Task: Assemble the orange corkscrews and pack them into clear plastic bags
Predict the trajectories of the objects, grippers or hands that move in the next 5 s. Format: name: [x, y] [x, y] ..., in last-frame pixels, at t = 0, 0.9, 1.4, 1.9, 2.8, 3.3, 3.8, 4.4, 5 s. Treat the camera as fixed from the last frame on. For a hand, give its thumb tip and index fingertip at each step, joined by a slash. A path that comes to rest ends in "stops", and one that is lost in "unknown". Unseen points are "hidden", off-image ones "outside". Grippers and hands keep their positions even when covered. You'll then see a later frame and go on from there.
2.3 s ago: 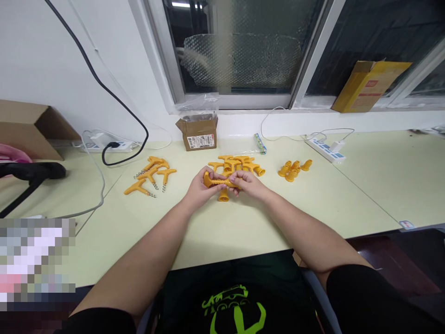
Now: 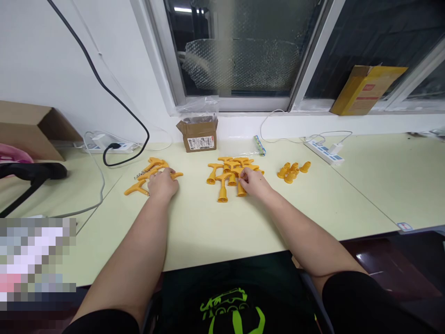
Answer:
orange T-handle corkscrew: [175, 174] [195, 170] [200, 173] [201, 174] [210, 177] [211, 181] [203, 176] [207, 179] [207, 180]
orange corkscrew sleeve: [282, 173] [281, 174] [276, 168] [243, 174] [233, 179] [234, 186] [228, 176] [231, 181] [233, 185]
left hand: [179, 182]/[175, 175] [194, 172]/[190, 161] [201, 172]/[193, 169] [201, 171]/[200, 167] [220, 179]/[212, 174] [228, 190]/[211, 181] [222, 179]/[204, 176] [225, 184]/[206, 179] [226, 187]/[208, 180]
right hand: [240, 181]/[242, 179] [284, 171]/[285, 170] [275, 167]/[276, 164] [238, 179]/[240, 173] [228, 184]/[230, 177] [228, 178]/[229, 185] [229, 186]/[231, 174] [232, 171]/[229, 182] [231, 174]/[232, 187]

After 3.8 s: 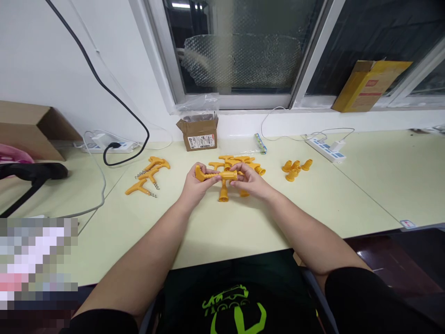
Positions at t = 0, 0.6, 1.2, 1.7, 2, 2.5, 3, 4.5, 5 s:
orange T-handle corkscrew: [204, 175] [208, 178] [209, 180] [212, 182] [213, 185] [254, 156] [260, 169] stops
orange corkscrew sleeve: [229, 175] [233, 180] [234, 183] [236, 191] [237, 194] [256, 173] [270, 184] stops
orange T-handle corkscrew: [149, 175] [149, 175] [149, 175] [149, 175] [149, 175] [149, 175] hidden [182, 168] [206, 175]
orange corkscrew sleeve: [287, 167] [287, 167] [287, 167] [287, 167] [287, 167] [287, 167] [287, 167] [283, 169] [253, 170]
left hand: [223, 178]/[205, 175] [227, 184]/[208, 178] [227, 186]/[209, 179] [229, 190]/[212, 183] [228, 191]/[219, 186] [181, 177]/[176, 171] unknown
right hand: [230, 185]/[232, 173] [233, 170]/[230, 181] [232, 173]/[233, 186] [229, 188]/[233, 191] [229, 191]/[229, 196] [251, 170]/[255, 169] [263, 180]/[267, 179] [285, 165]/[286, 166] [245, 171]/[248, 166]

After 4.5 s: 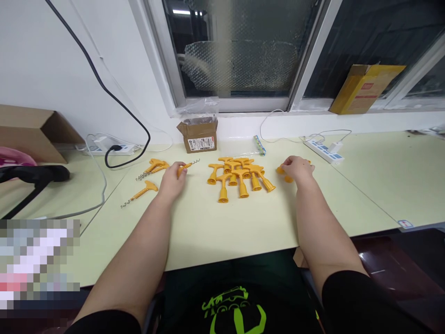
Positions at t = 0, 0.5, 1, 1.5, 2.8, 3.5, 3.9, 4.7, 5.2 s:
orange T-handle corkscrew: [182, 169] [205, 175] [212, 180] [213, 181] [209, 182] [212, 188] [209, 182] [207, 166] [200, 175]
orange corkscrew sleeve: [281, 170] [251, 171] [236, 177] [237, 178] [235, 182] [238, 188] [234, 181] [221, 183] [198, 191]
left hand: [186, 170]/[187, 166] [214, 178]/[213, 174] [221, 183]/[218, 179] [226, 187]/[217, 163] [227, 189]/[218, 184] [229, 194]/[225, 189] [227, 188]/[219, 184] [213, 172]/[202, 166] [199, 181]/[201, 178]
right hand: [284, 166]/[285, 166] [244, 172]/[247, 167] [234, 182]/[231, 176] [231, 180]/[232, 180] [230, 187]/[233, 183] [230, 184]/[232, 188] [231, 186]/[231, 180] [227, 191]/[229, 186] [262, 164]/[262, 164]

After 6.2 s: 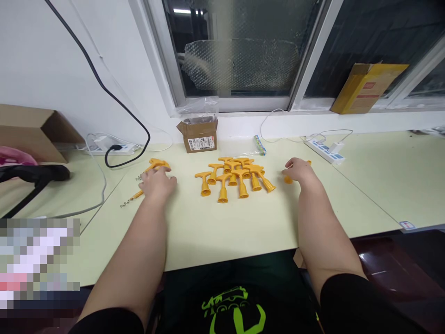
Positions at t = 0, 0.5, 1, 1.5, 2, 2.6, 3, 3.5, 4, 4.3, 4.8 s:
orange T-handle corkscrew: [140, 193] [150, 189] [178, 181] [190, 168] [206, 173] [211, 176] [212, 180] [210, 179] [209, 181] [211, 184] [210, 180]
orange corkscrew sleeve: [288, 178] [275, 178] [272, 170] [262, 165] [243, 172] [235, 177] [234, 183] [230, 181] [234, 184] stops
left hand: [175, 178]/[170, 172] [176, 188]/[175, 178] [188, 183]/[186, 177] [198, 174]/[197, 165] [202, 176]/[201, 166] [221, 179]/[215, 170] [227, 187]/[217, 173] [227, 186]/[214, 173] [226, 188]/[213, 174] [229, 193]/[217, 177] [227, 188]/[212, 175]
right hand: [285, 174]/[287, 168] [276, 174]/[273, 169] [269, 179]/[268, 173] [261, 167]/[258, 158] [243, 179]/[243, 171] [235, 183]/[234, 176] [233, 181]/[235, 181] [232, 181]/[231, 180] [232, 180]/[233, 182] [231, 178]/[232, 191] [231, 180]/[233, 182]

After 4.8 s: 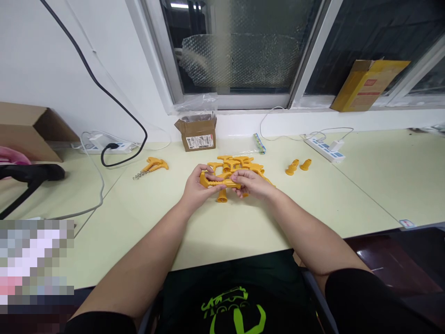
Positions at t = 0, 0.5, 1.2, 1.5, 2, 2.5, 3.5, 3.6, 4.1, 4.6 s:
orange T-handle corkscrew: [208, 181] [215, 187] [259, 147] [260, 160] [261, 164] hidden hidden hidden hidden hidden
orange corkscrew sleeve: [233, 184] [238, 197] [269, 158] [270, 164] [268, 167] [265, 170] [265, 170] [265, 170] hidden hidden
orange T-handle corkscrew: [153, 165] [153, 165] [153, 165] [153, 165] [152, 169] [142, 172] [179, 182] [184, 185] [189, 178] [205, 186]
orange corkscrew sleeve: [289, 171] [289, 171] [289, 171] [289, 171] [289, 171] [287, 172] [278, 163] [274, 161] [265, 161] [244, 171]
left hand: [226, 187]/[211, 174] [231, 197]/[221, 177] unknown
right hand: [230, 179]/[232, 182] [231, 194]/[232, 189] [265, 162]/[264, 154] [266, 164]/[266, 160] [266, 166]/[262, 162] [289, 168]/[288, 163] [276, 164]/[276, 160] [273, 162]/[273, 158] [261, 163]/[263, 156] [242, 176]/[240, 168]

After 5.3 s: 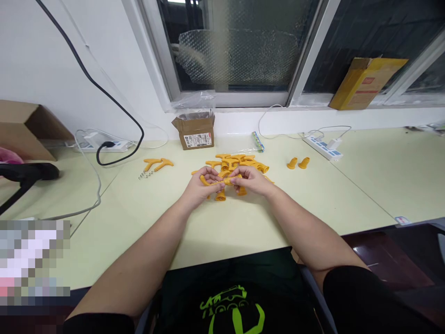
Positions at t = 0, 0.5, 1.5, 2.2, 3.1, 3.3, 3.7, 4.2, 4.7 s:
orange T-handle corkscrew: [207, 181] [213, 185] [211, 177] [221, 194] [256, 168] stops
orange corkscrew sleeve: [234, 179] [237, 179] [234, 178] [247, 209] [264, 181] stops
orange T-handle corkscrew: [165, 163] [165, 163] [165, 163] [165, 163] [165, 163] [166, 165] [168, 165] [185, 153] [196, 130]
orange corkscrew sleeve: [292, 163] [292, 163] [292, 163] [292, 163] [292, 163] [292, 163] [292, 163] [289, 164] [264, 128]
left hand: [226, 186]/[217, 177] [232, 187]/[224, 182] [228, 181]/[215, 167] [237, 203]/[227, 188] [164, 170]/[166, 161] [166, 169]/[170, 161] [166, 168]/[172, 164] [185, 149]/[187, 152] [199, 122]/[196, 128]
right hand: [230, 181]/[231, 180] [234, 179]/[232, 176] [233, 179]/[234, 176] [238, 200]/[241, 201] [267, 175]/[266, 173] [268, 177]/[266, 173] [274, 176]/[273, 170] [285, 166]/[287, 161] [256, 131]/[256, 126]

